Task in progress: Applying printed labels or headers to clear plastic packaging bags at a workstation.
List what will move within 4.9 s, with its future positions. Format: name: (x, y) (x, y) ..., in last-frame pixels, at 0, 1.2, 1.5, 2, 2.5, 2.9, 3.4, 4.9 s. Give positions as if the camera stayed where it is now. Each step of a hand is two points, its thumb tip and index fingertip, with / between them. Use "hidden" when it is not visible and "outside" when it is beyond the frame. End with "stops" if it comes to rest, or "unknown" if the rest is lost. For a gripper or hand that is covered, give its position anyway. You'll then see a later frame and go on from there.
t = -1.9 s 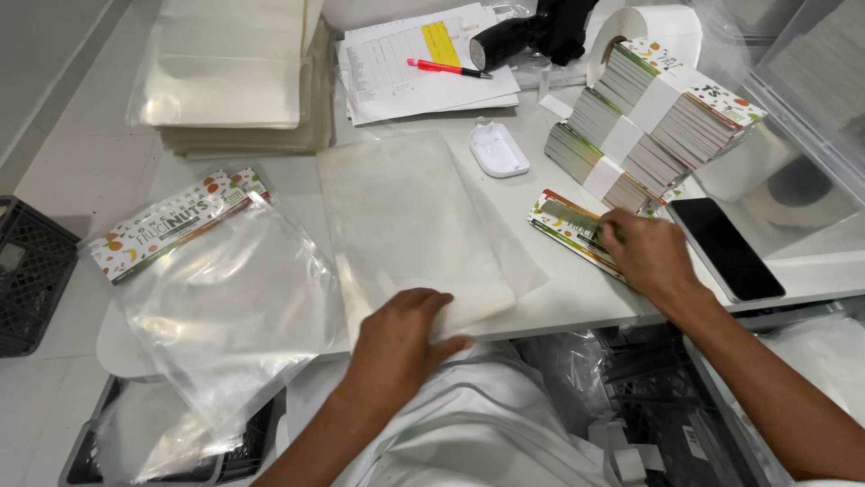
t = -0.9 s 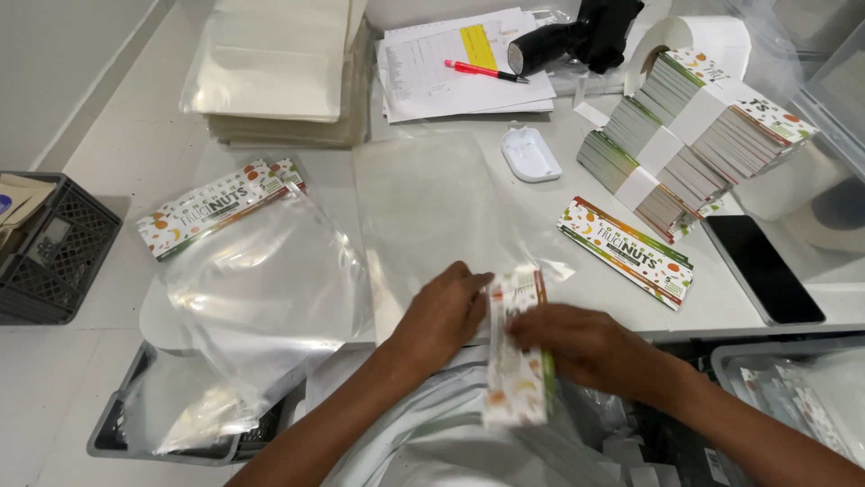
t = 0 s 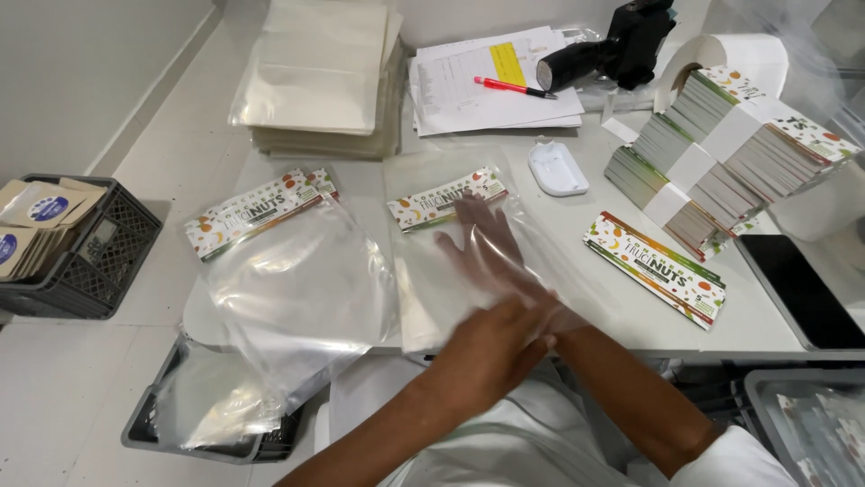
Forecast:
printed FructiNuts header card: (447, 199) (262, 194) (262, 194) (262, 194) (262, 194) (262, 194) hidden hidden
clear plastic bag: (487, 257) (298, 273) (298, 273) (298, 273) (298, 273) (298, 273) hidden hidden
printed FructiNuts header card: (654, 269) (631, 243) (628, 270) (522, 285) (459, 197) (450, 194) (255, 190) (257, 201)
clear plastic bag: hidden (465, 238) (468, 240) (474, 245) (503, 253) (480, 270) (292, 269) (286, 274)
left hand: (549, 343)/(558, 299) (413, 349)/(458, 334) (471, 320)/(473, 329) (503, 306)/(519, 280) (531, 326)/(549, 299) (510, 300)/(471, 265) (273, 272)/(214, 212) (667, 334)/(674, 356)
right hand: (438, 235)/(454, 199) (647, 271)/(647, 274) (649, 278)/(655, 265) (535, 308)/(518, 296) (469, 245)/(472, 210) (445, 233)/(465, 198) (568, 272)/(572, 237) (622, 279)/(654, 277)

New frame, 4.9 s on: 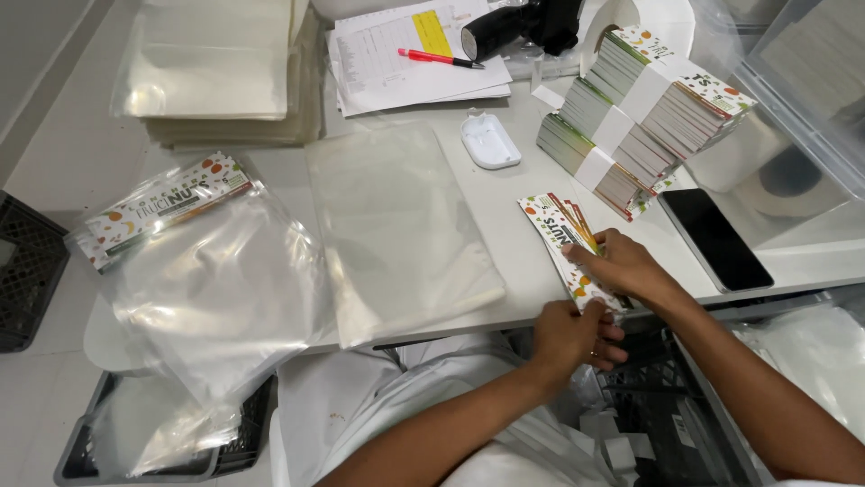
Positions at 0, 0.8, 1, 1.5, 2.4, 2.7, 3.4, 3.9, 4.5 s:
printed FructiNuts header card: (162, 207) (157, 199) (149, 185) (139, 187) (139, 187) (139, 187) (139, 187) (139, 187) hidden
clear plastic bag: (210, 284) (205, 279) (187, 276) (178, 279) (178, 279) (178, 279) (178, 279) (178, 279) hidden
small pile of printed header cards: (573, 252) (553, 248) (550, 249) (557, 240) (534, 241) stops
pile of clear bags with headers: (205, 295) (196, 292) (178, 296) (162, 306) stops
printed FructiNuts header card: hidden hidden hidden (570, 228) (451, 370) (433, 266) (375, 190) (346, 186) (128, 206)
clear plastic bag: (403, 230) (403, 230) (403, 230) (403, 230) (385, 232) (387, 234) (407, 249) (394, 262) (184, 289)
left hand: (603, 302)/(612, 322) (304, 293)/(271, 250) (260, 304)/(243, 255) (413, 333)/(408, 286) (415, 311)/(397, 306) (429, 289)/(445, 267) (451, 313)/(465, 281) (370, 248)/(326, 238) (136, 300)/(65, 248)
right hand: (560, 253)/(591, 247) (605, 281)/(562, 230) (600, 282)/(561, 234) (569, 257)/(562, 215) (478, 372)/(447, 358) (471, 294)/(450, 277) (376, 223)/(390, 195) (348, 224)/(369, 184) (523, 270)/(529, 205)

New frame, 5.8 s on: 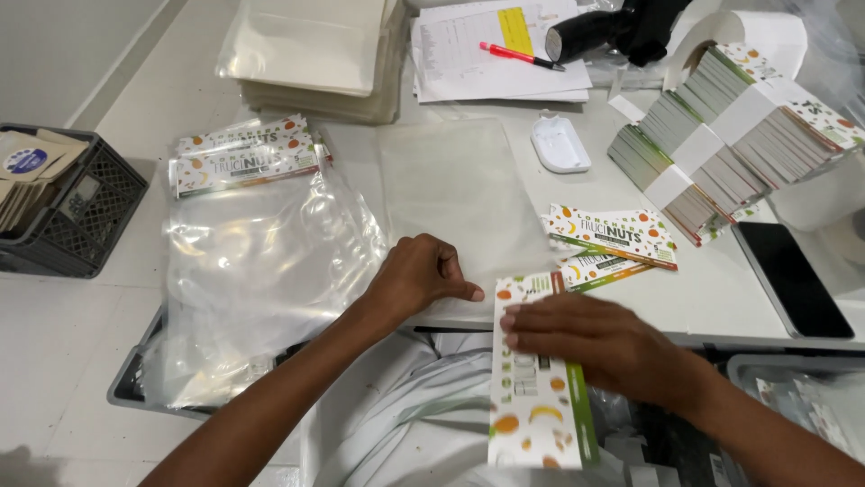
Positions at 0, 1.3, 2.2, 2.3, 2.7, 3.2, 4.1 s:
printed FructiNuts header card: (538, 371) (441, 168) (233, 157) stops
clear plastic bag: (462, 219) (474, 244) (265, 246) stops
printed FructiNuts header card: (612, 234) (612, 234) (609, 234) (583, 233) (593, 227) (508, 339) (478, 228)
left hand: (478, 297)/(456, 292) (467, 261)/(418, 219) (297, 230)/(246, 184) (410, 271)/(395, 222) (458, 290)/(463, 296) (465, 285)/(469, 265) (508, 280)/(516, 262)
right hand: (536, 364)/(507, 343) (421, 202)/(456, 166) (608, 261)/(610, 240) (610, 254)/(613, 245) (616, 248)/(614, 237) (515, 328)/(494, 311) (487, 248)/(473, 216)

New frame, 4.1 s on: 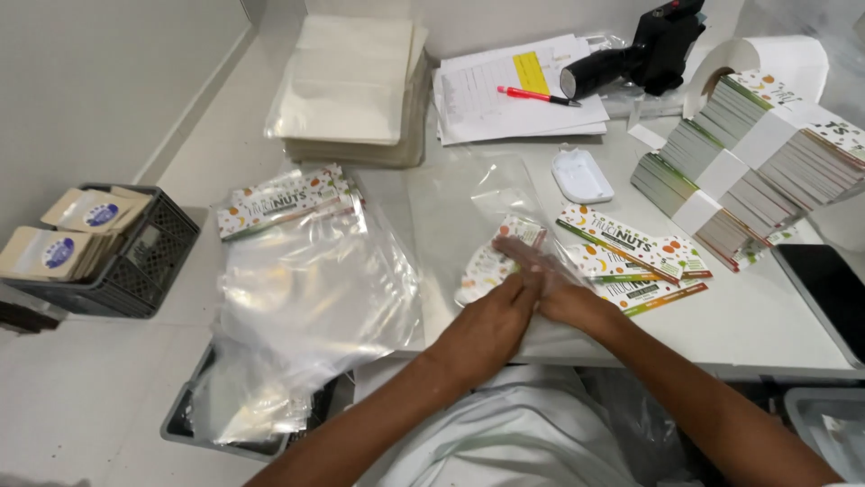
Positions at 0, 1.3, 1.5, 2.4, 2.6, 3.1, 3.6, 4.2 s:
printed FructiNuts header card: (500, 260) (295, 200) (296, 203) (279, 209) (279, 209) (279, 209) (279, 209) hidden
clear plastic bag: (493, 250) (329, 277) (330, 279) (304, 286) (304, 286) (304, 286) (304, 286) hidden
printed FructiNuts header card: (622, 241) (622, 241) (618, 243) (543, 396) (503, 345) (461, 207) (445, 203) (266, 191)
clear plastic bag: hidden (506, 253) (506, 253) (485, 249) (482, 254) (501, 266) (488, 275) (299, 273)
left hand: (531, 309)/(539, 292) (297, 279)/(260, 227) (304, 279)/(271, 231) (485, 314)/(474, 324) (494, 321)/(504, 303) (521, 323)/(542, 303) (489, 303)/(437, 264) (274, 292)/(227, 243)
right hand: (512, 278)/(496, 247) (593, 258)/(605, 232) (627, 254)/(647, 263) (571, 380)/(533, 367) (536, 344)/(509, 334) (488, 248)/(484, 218) (431, 241)/(462, 201) (600, 295)/(617, 241)

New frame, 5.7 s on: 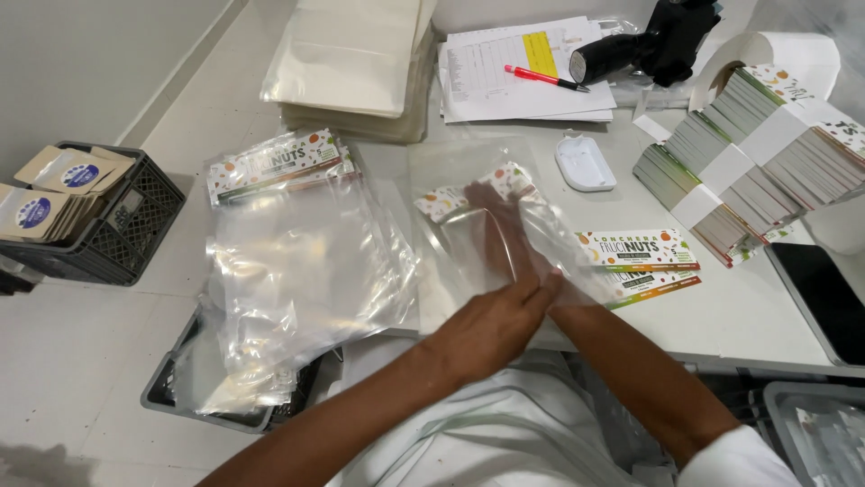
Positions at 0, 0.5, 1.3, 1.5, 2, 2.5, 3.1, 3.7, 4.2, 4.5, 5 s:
printed FructiNuts header card: (476, 192) (468, 183) (466, 179) (465, 176) (409, 174) (255, 171) (263, 177) stops
clear plastic bag: (507, 246) (502, 250) (504, 247) (500, 248) (428, 256) (296, 254) stops
printed FructiNuts header card: (635, 248) (635, 248) (635, 248) (635, 248) (635, 248) (629, 247) (620, 231) (558, 374) (496, 226) (478, 188) (449, 181)
clear plastic bag: hidden hidden hidden hidden hidden (494, 236) (493, 235) (491, 232) (502, 235) (510, 247) (490, 258)
left hand: (529, 312)/(551, 285) (525, 332)/(511, 280) (513, 335)/(539, 299) (507, 336)/(530, 299) (422, 259)/(378, 199) (251, 270)/(203, 211) (473, 340)/(493, 346) (514, 310)/(496, 306) (528, 290)/(545, 274) (536, 301)/(562, 280) (478, 261)/(440, 237)
right hand: (457, 218)/(452, 187) (441, 224)/(470, 185) (435, 225)/(453, 187) (440, 227)/(464, 187) (509, 343)/(445, 228) (642, 272)/(640, 239) (645, 257)/(644, 252) (581, 377)/(549, 354) (521, 233)/(504, 216) (478, 198)/(484, 178) (442, 232)/(463, 184)

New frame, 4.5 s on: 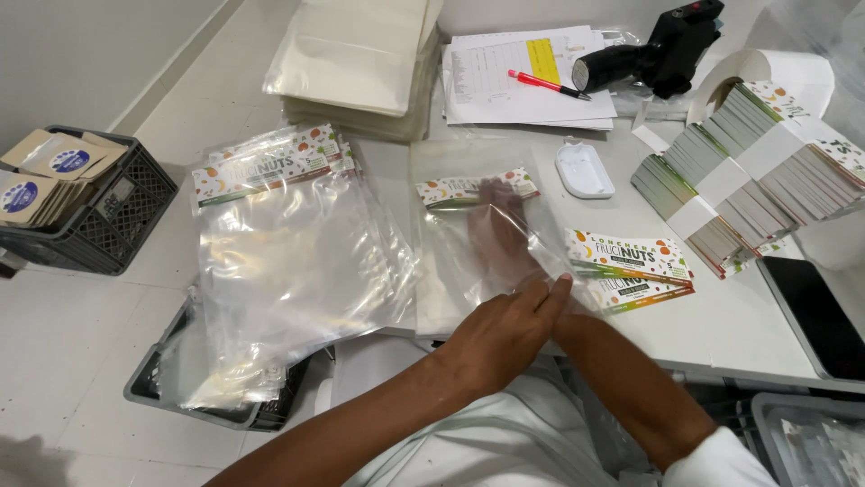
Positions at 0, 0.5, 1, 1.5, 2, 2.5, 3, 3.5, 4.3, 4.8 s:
printed FructiNuts header card: (476, 189) (449, 182) (253, 159) (259, 163) (259, 163) (259, 163) (259, 163) (259, 163) hidden hidden
clear plastic bag: (507, 250) (489, 261) (287, 245) (285, 249) (285, 249) (285, 249) (285, 249) (285, 249) hidden hidden
printed FructiNuts header card: (629, 254) (629, 254) (629, 254) (606, 253) (563, 385) (501, 234) (470, 180) (373, 146) (248, 164) (248, 164)
clear plastic bag: hidden hidden (485, 234) (488, 235) (488, 239) (497, 244) (500, 248) (388, 242) (288, 250) (288, 250)
printed FructiNuts header card: hidden hidden hidden hidden (630, 253) (630, 253) (630, 253) (630, 253) (614, 260) (643, 231)
clear plastic bag: hidden hidden hidden hidden hidden hidden hidden (513, 229) (501, 238) (486, 235)
left hand: (533, 306)/(559, 286) (476, 264)/(438, 238) (246, 254)/(199, 186) (459, 333)/(463, 332) (493, 323)/(468, 311) (514, 301)/(532, 277) (526, 326)/(542, 294) (394, 262)/(340, 186) (494, 349)/(491, 350) (507, 310)/(477, 303)
right hand: (475, 200)/(482, 180) (440, 232)/(462, 185) (577, 268)/(573, 243) (634, 279)/(627, 260) (574, 387)/(550, 359) (531, 227)/(499, 227) (453, 214)/(476, 196) (435, 304)/(434, 257) (633, 280)/(628, 260) (671, 258)/(668, 245)

